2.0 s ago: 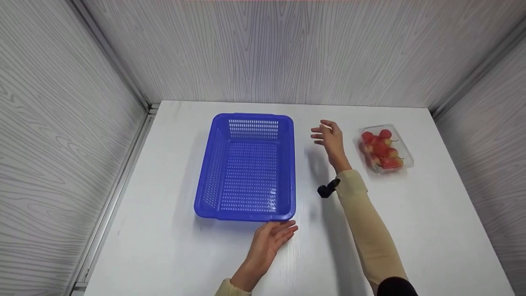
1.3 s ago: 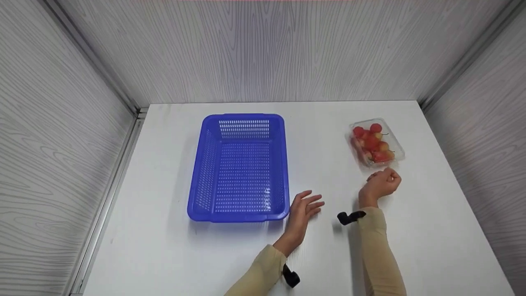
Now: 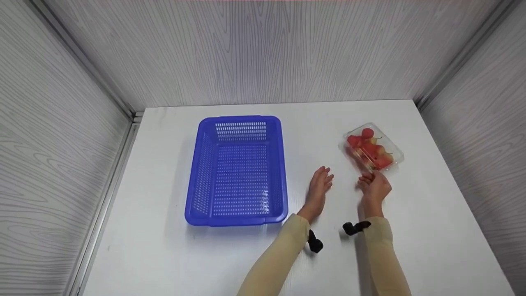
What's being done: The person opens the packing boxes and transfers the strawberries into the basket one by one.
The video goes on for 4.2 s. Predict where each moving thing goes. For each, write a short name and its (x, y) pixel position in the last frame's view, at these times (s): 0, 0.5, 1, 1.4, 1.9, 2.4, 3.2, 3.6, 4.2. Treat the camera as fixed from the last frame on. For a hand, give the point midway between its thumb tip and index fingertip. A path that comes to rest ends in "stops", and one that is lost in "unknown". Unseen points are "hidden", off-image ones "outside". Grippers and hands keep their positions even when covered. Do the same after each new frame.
clear clamshell box of strawberries: (372, 149) (366, 157) (361, 165) (357, 171) (358, 177) stops
left hand: (322, 166) (323, 166) (323, 169) (323, 179) (330, 191) (330, 193) (333, 193) stops
right hand: (369, 167) (372, 178) (375, 184) (377, 187) (382, 188) (397, 184) (335, 194) stops

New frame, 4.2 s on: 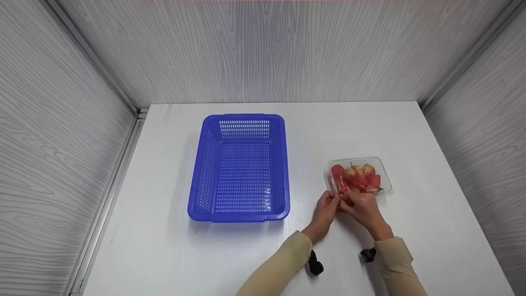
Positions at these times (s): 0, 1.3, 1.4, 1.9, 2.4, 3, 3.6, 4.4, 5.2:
left hand: (336, 193) (346, 201) (356, 204) (376, 196) (374, 194) (374, 195) (379, 197) (374, 199) (370, 201)
right hand: (338, 196) (374, 193) (384, 193) (388, 194) (386, 191) (384, 193) (380, 196) (372, 198) (372, 196)

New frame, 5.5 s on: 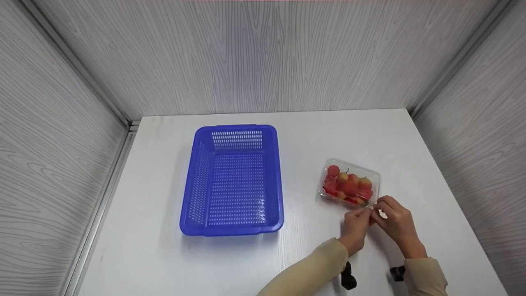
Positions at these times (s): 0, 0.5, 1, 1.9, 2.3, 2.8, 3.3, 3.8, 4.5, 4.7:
clear clamshell box of strawberries: (349, 184) (350, 185) (353, 186) (350, 197) stops
left hand: (370, 207) (337, 201) (325, 180) (329, 198) (328, 200) (328, 200) (329, 201) (324, 209) (203, 172) (187, 163)
right hand: (369, 203) (375, 202) (374, 201) (383, 173) (375, 164) (371, 172) (381, 180) (379, 181) (348, 190) (346, 193)

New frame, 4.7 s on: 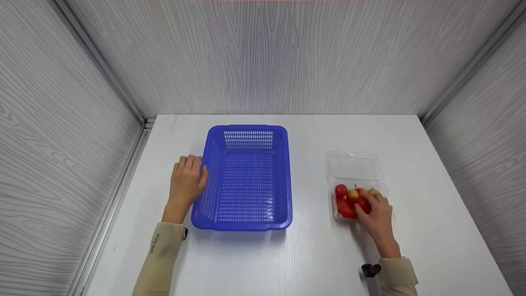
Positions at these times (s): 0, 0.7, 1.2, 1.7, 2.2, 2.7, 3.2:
red strawberry: (365, 205) (363, 205) (364, 206) (362, 199) (361, 198) (361, 190) (331, 162)
left hand: (200, 159) (200, 168) stops
right hand: (354, 195) (356, 197) (356, 198) (353, 192) (353, 190) (353, 183) (325, 156)

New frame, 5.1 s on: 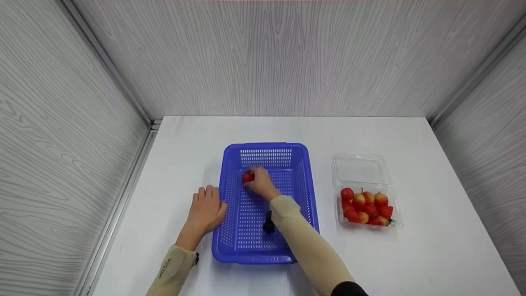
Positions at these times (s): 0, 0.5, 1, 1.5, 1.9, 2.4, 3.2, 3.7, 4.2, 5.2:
red strawberry: (347, 194) (347, 194) (347, 194) (346, 194) (346, 195) (345, 195) (346, 196) (350, 196) (348, 183) (295, 157)
right hand: (242, 174) (242, 175) (248, 169) (290, 152) (333, 175) (337, 189) (342, 191) (345, 192) (344, 179) (292, 153)

